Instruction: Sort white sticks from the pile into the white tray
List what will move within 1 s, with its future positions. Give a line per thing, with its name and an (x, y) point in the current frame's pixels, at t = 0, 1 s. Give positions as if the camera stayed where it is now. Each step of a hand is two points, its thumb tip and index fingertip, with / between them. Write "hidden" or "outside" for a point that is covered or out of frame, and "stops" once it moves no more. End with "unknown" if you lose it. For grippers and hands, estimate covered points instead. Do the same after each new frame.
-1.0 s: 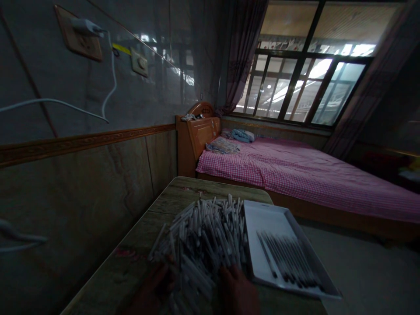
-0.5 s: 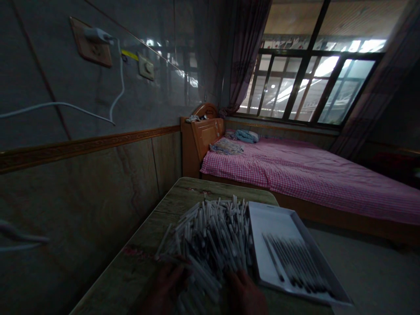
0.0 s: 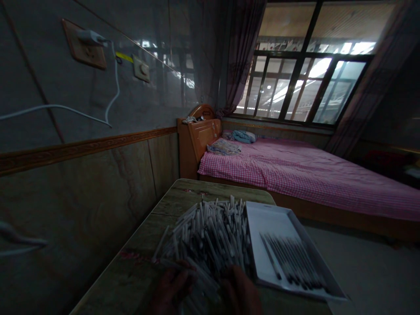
right hand: (225, 281)/(222, 282) (202, 280)/(203, 276)

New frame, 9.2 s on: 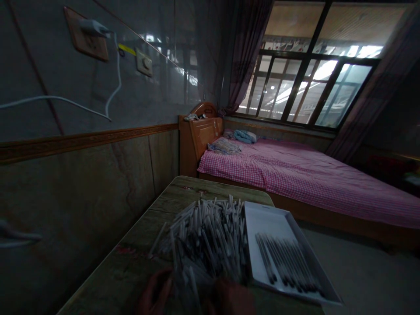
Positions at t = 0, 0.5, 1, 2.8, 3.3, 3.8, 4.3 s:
small bunch of white sticks: (190, 289) (173, 284) (156, 280) (145, 278) (161, 283) (176, 288) (180, 288)

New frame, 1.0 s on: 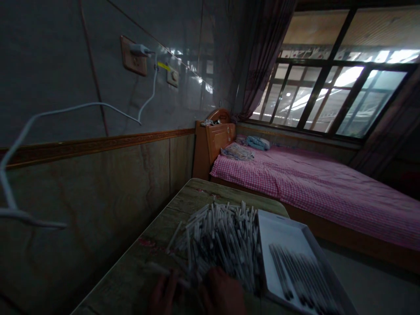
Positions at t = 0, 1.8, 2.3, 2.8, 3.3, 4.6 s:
small bunch of white sticks: (172, 276) (164, 272) (177, 279) (191, 287) (195, 287) (196, 283)

